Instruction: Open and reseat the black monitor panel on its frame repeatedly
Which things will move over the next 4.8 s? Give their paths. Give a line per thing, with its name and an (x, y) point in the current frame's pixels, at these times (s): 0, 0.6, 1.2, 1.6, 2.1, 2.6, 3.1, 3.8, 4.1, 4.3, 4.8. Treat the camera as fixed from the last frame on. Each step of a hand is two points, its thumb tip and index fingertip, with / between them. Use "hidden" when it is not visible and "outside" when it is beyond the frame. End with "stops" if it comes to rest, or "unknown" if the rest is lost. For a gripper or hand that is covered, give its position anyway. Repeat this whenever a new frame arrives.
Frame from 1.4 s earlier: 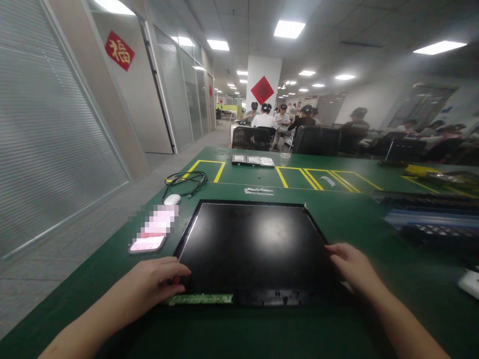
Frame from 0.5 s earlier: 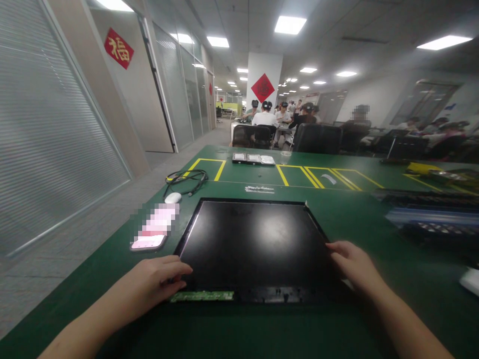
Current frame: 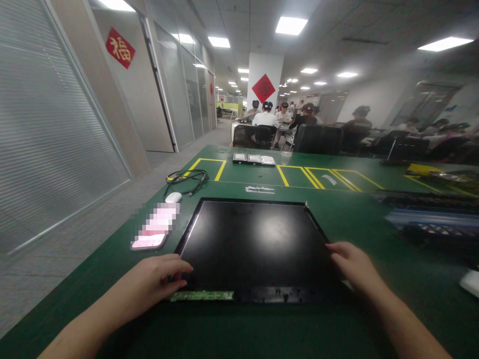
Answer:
left hand: (184, 281)/(193, 275) (176, 257)/(183, 248) (175, 257)/(186, 248) (177, 256)/(186, 247) (178, 255)/(187, 247) (179, 255)/(189, 244) (177, 250)/(184, 240) (183, 249)/(180, 233) (190, 250)/(186, 236) (188, 251)/(188, 241) (186, 250)/(185, 245)

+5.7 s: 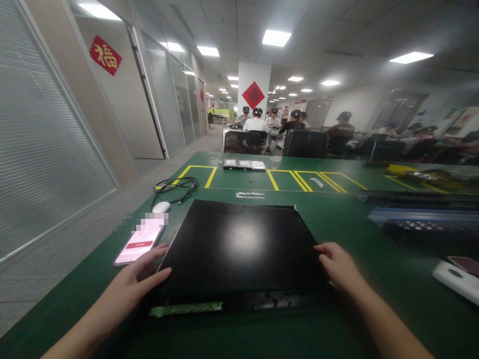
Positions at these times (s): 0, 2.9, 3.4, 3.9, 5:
black monitor panel: (242, 243) hidden (345, 227) (346, 226) hidden
left hand: (173, 262)/(172, 247) (185, 290)/(192, 261) (186, 290)/(194, 264) (185, 290)/(193, 264) (171, 262)/(180, 244)

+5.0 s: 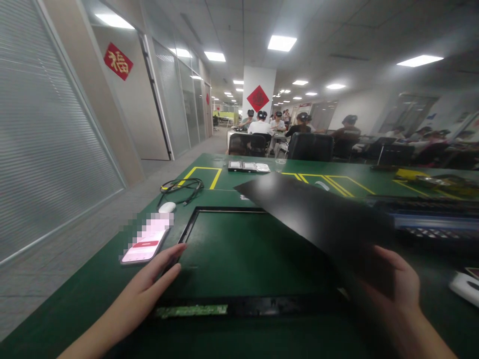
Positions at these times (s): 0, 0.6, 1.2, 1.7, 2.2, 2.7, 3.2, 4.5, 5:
black monitor panel: hidden (269, 242) (241, 239) (233, 234) (234, 238) (239, 240) (236, 237) (246, 241) (247, 241)
left hand: (177, 262)/(185, 244) (151, 255)/(170, 245) (137, 259)/(152, 231) (138, 261)/(153, 234) (147, 261)/(158, 237) (160, 261)/(168, 240) (147, 261)/(160, 235) (173, 260)/(179, 241) (176, 261)/(186, 245)

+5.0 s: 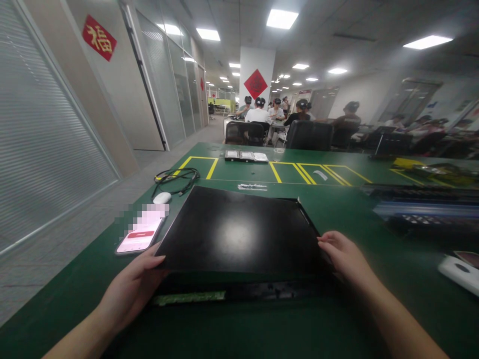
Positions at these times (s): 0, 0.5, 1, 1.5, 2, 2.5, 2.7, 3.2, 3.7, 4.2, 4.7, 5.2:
right hand: (318, 241)/(319, 242) (318, 243)/(319, 244) (319, 243)/(319, 245) (319, 243)/(319, 247) (318, 244)/(320, 248) (319, 243)/(321, 248) (320, 244)/(322, 249) (320, 245)/(321, 249) (320, 244)/(321, 249) (320, 244)/(321, 248) (323, 241)/(322, 237) (319, 242)/(318, 232)

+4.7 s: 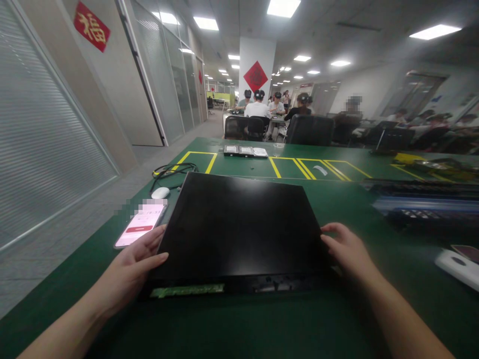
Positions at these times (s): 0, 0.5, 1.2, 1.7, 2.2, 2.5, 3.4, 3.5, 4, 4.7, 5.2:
black monitor panel: (244, 223) (247, 223) (247, 225) (247, 226) (247, 225) (248, 225) (251, 220) stops
left hand: (173, 248)/(172, 227) (173, 248)/(174, 226) (174, 255)/(176, 222) stops

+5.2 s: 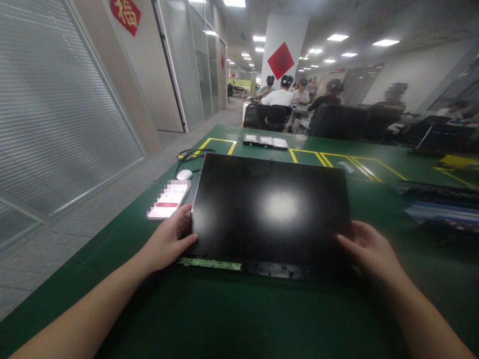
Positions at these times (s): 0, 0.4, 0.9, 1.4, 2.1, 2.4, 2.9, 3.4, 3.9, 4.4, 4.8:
black monitor panel: (272, 209) (271, 209) (271, 209) (271, 209) (271, 210) (271, 210) (270, 211) (269, 218) (268, 218) (248, 211) (252, 214)
left hand: (199, 233)/(198, 207) (199, 233)/(199, 208) (199, 233)/(198, 208) (199, 233)/(200, 208) (199, 232)/(197, 206) (199, 232)/(196, 207) (198, 232)/(197, 207) (199, 232)/(200, 212) (198, 231)/(200, 210) (171, 214)/(180, 190) (184, 217)/(192, 194)

